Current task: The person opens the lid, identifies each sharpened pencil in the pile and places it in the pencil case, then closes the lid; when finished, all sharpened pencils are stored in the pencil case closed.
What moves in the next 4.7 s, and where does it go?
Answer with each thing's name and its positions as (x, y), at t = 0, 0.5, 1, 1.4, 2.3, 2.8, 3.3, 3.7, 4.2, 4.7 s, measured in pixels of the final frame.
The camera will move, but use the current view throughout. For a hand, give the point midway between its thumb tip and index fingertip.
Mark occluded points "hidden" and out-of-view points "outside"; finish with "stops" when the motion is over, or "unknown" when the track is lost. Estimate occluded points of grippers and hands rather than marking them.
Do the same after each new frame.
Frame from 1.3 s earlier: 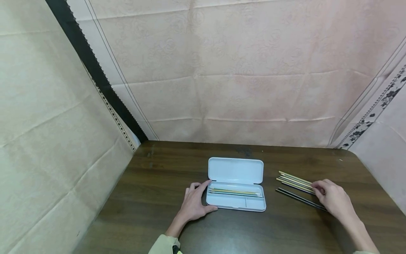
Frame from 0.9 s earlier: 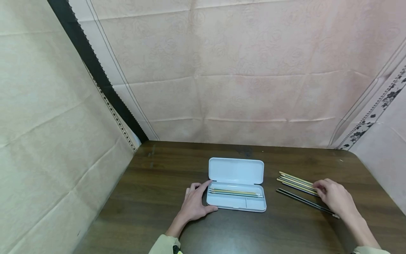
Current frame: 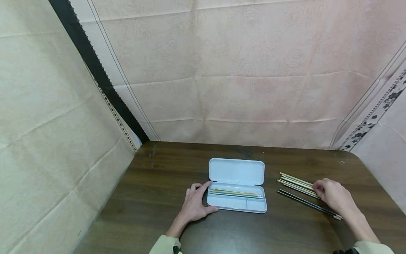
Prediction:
yellow sharpened pencil: (306, 186) (305, 186) (302, 183) (292, 183) (258, 187) (238, 190) stops
right hand: (313, 190) (313, 191) (308, 189) (299, 187) (265, 191) (246, 193) (246, 190) (276, 184) (308, 189) (318, 191)

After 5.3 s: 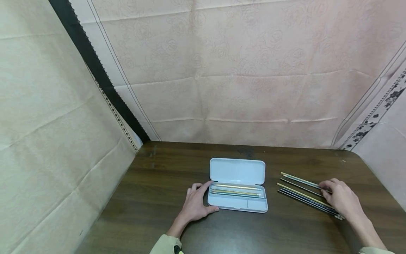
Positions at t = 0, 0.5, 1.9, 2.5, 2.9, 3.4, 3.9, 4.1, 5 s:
teal sharpened pencil: (309, 183) (309, 183) (291, 184) (268, 187) (245, 186) (236, 188) stops
right hand: (320, 190) (320, 191) (302, 190) (277, 190) (259, 191) (248, 193) (251, 187) (257, 179) (263, 160)

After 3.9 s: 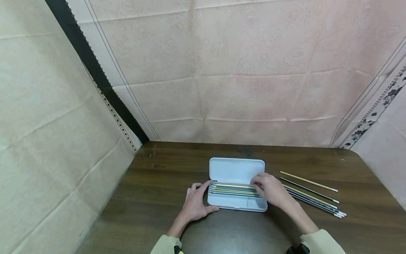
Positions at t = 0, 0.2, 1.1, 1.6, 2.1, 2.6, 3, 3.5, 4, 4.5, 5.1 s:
light blue pencil case lid: (237, 170) (237, 170) (237, 170) (237, 171) (237, 174) (237, 177) (237, 180) (237, 181) (238, 184) (238, 186) hidden
left hand: (215, 194) (214, 194) (215, 193) (214, 193) (214, 194) (213, 193) (213, 192) (205, 174) (212, 181) (213, 189) unknown
right hand: (251, 186) (257, 178) (262, 159) (262, 162) (263, 167) (263, 174) (264, 178) (264, 182) (264, 186) (262, 193) unknown

